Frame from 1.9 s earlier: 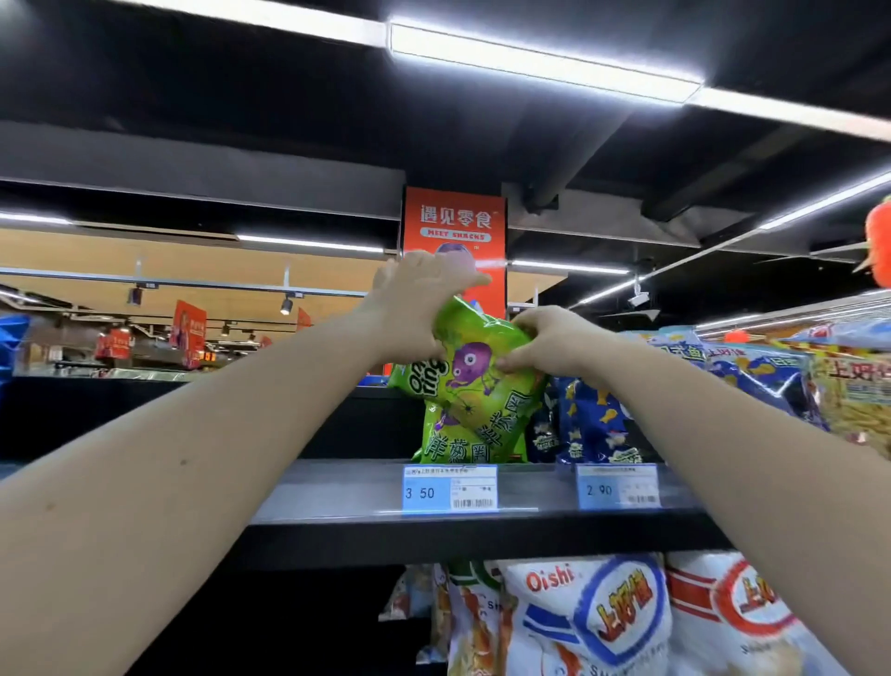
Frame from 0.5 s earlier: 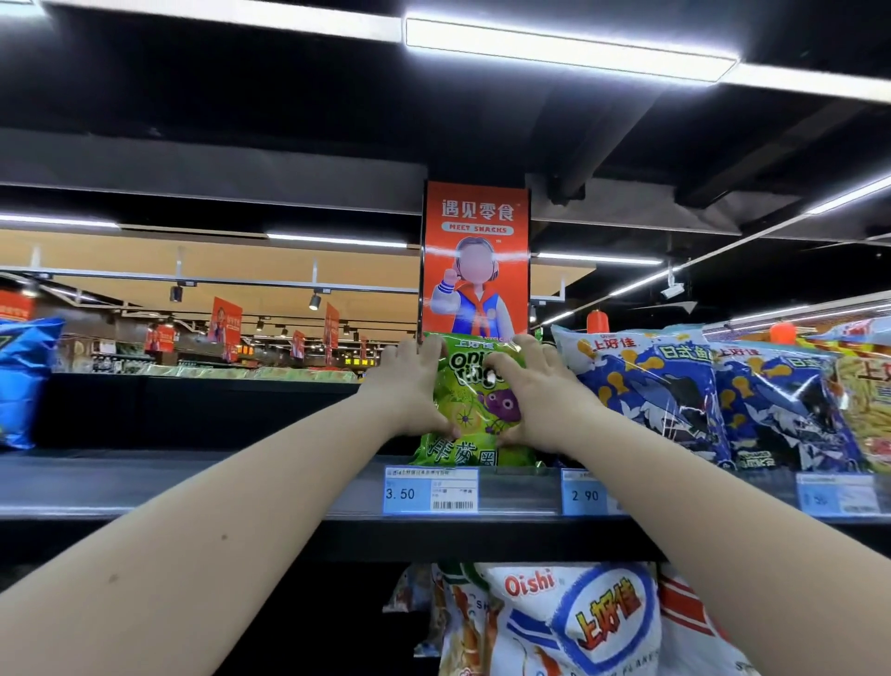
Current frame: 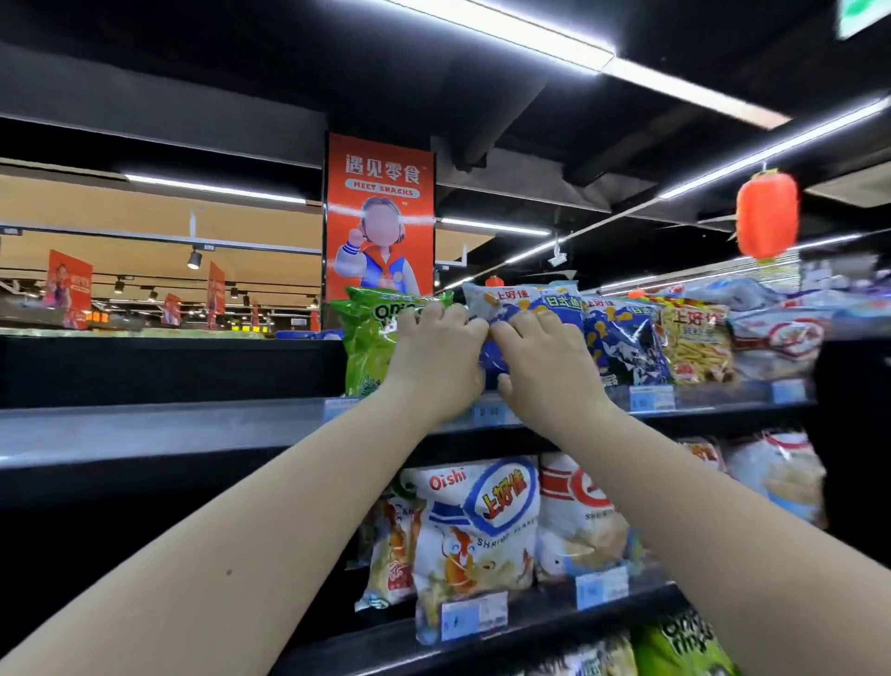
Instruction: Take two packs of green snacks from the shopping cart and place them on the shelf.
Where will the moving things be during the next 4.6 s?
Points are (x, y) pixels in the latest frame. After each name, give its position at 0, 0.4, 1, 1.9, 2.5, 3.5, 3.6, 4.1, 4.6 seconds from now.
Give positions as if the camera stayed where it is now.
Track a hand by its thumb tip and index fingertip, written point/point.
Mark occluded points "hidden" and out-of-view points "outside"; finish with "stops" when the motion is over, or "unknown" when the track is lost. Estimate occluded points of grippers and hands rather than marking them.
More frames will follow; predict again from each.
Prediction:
left hand: (477, 358)/(475, 332) (759, 539)/(740, 498) outside outside outside outside outside outside outside
right hand: (506, 381)/(501, 339) (866, 607)/(859, 544) unknown

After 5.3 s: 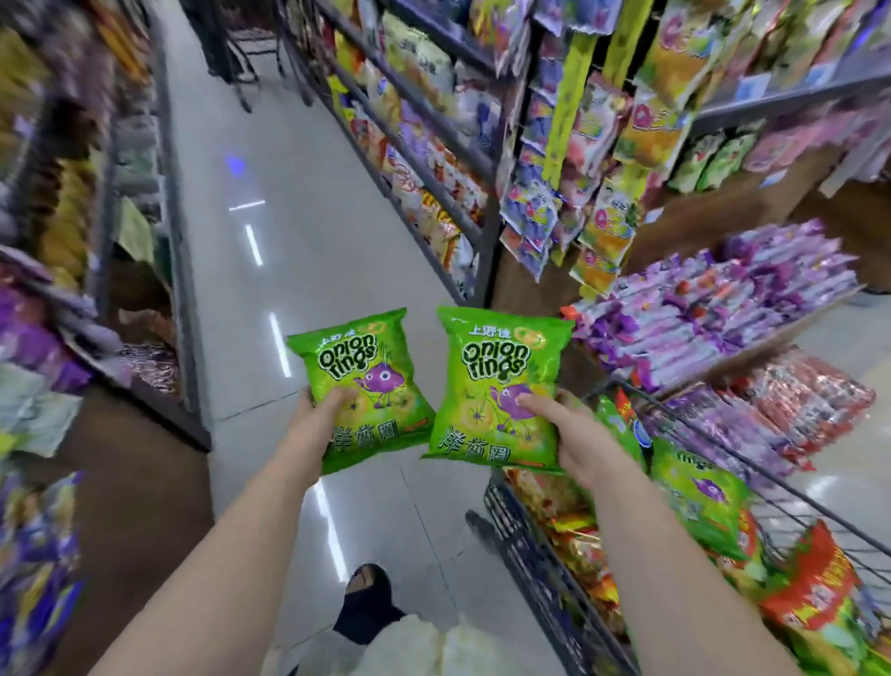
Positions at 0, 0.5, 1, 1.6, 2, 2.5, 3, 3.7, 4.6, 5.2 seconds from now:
green onion rings bag: (363, 387) (229, 276) (215, 120) outside outside outside outside outside outside outside
green onion rings bag: (500, 387) (323, 263) (297, 116) outside outside outside outside outside hidden hidden
left hand: (356, 391)/(340, 388) (228, 287)/(216, 286) (215, 128)/(201, 133) outside outside outside outside outside outside outside
right hand: (513, 406)/(520, 394) (319, 259)/(343, 267) (304, 112)/(309, 120) outside outside outside outside outside outside outside

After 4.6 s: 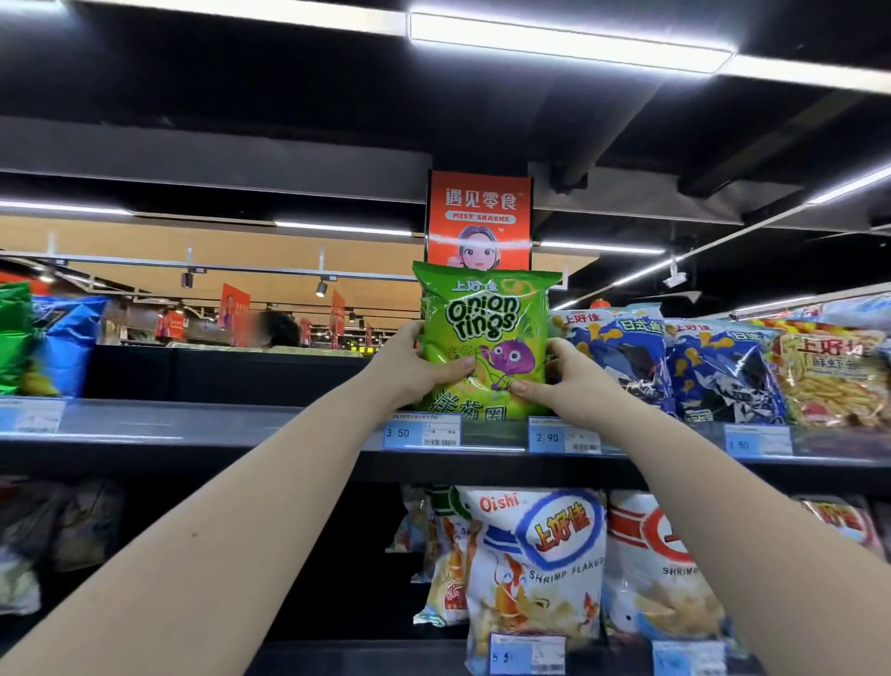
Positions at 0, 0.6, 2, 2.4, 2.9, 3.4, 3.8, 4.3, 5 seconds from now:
left hand: (474, 365)/(443, 331) (480, 367)/(424, 314) outside unknown

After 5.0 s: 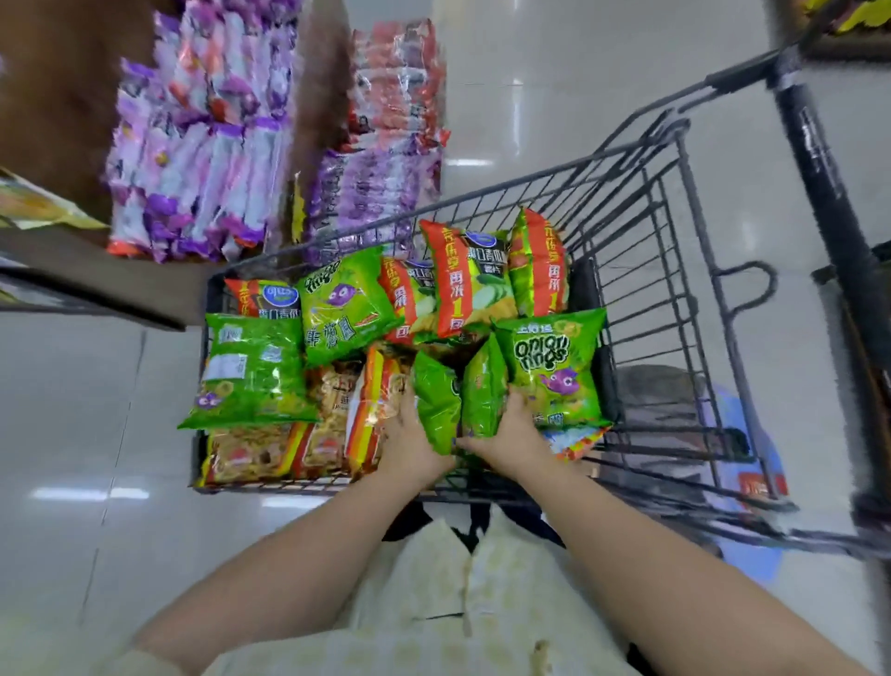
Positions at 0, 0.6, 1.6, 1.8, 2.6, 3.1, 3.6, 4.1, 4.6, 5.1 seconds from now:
green onion rings bag: (436, 400) (380, 380) outside outside outside outside outside outside outside hidden
green onion rings bag: (484, 387) (485, 331) outside outside outside outside outside outside hidden hidden
left hand: (468, 458)/(409, 387) (387, 412)/(319, 384) outside outside outside outside outside outside unknown
right hand: (453, 444)/(503, 394) (520, 354)/(521, 310) outside outside outside outside outside outside unknown

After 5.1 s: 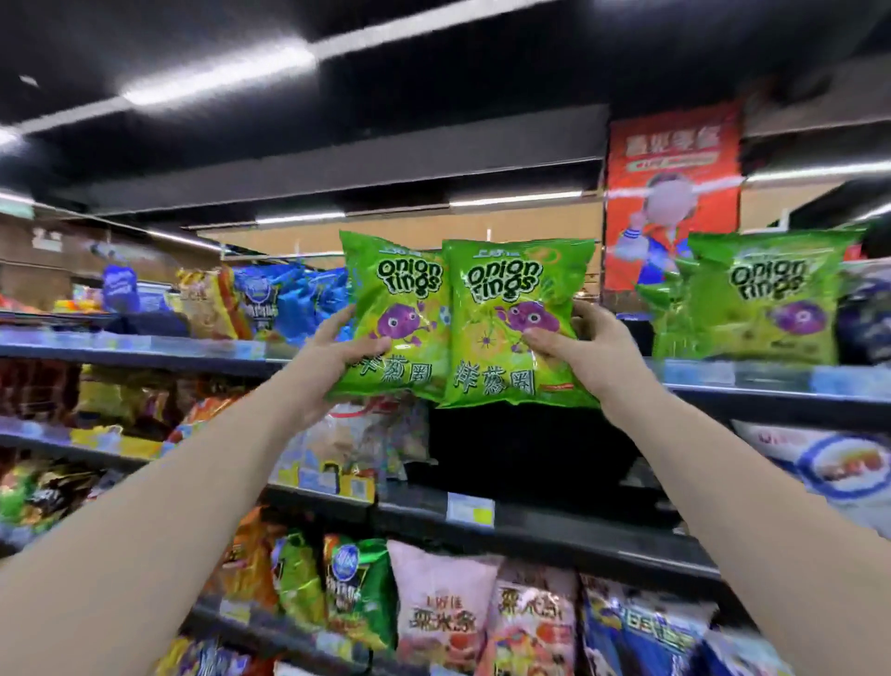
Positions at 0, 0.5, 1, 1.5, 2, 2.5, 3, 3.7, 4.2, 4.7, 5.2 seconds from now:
green onion rings bag: (397, 316) (487, 262) (488, 253) (509, 272) (520, 269) (517, 269) (516, 274) (569, 292) (590, 323) (588, 324) (580, 326)
green onion rings bag: (515, 323) (575, 266) (538, 292) (535, 306) (545, 309) (530, 321) (547, 319) (531, 319) (531, 319) hidden hidden
left hand: (388, 349)/(372, 311) (485, 284)/(457, 258) (489, 271)/(467, 251) (508, 288)/(495, 276) (518, 290)/(513, 270) (517, 288)/(510, 271) (516, 292)/(503, 272) (571, 312)/(561, 303) (578, 321)/(567, 295) (571, 351)/(600, 324) (580, 315)/(594, 292)
right hand: (525, 335)/(554, 314) (593, 267)/(636, 236) (571, 294)/(603, 279) (594, 325)/(627, 299) (617, 320)/(632, 289) (582, 352)/(568, 311) (617, 367)/(573, 327) (595, 296)/(625, 269) (619, 324)/(642, 286) (621, 372)/(608, 318) (610, 325)/(613, 299)

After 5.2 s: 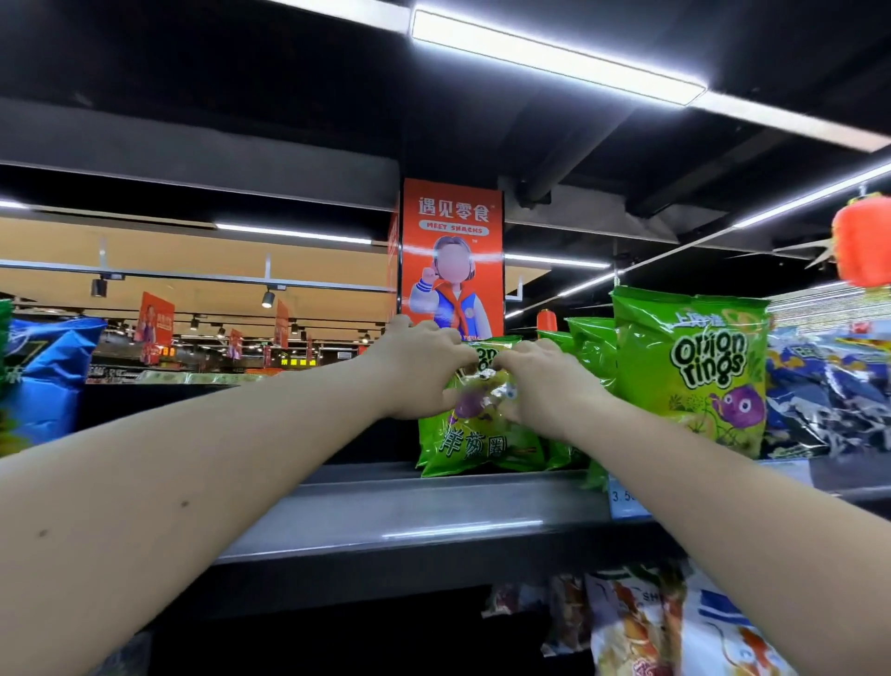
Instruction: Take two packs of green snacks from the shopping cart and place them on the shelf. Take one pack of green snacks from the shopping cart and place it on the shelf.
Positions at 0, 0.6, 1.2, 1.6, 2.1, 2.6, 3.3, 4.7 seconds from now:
left hand: (461, 390)/(473, 354) (738, 446)/(732, 396) unknown
right hand: (498, 404)/(495, 364) (824, 481)/(817, 438) unknown

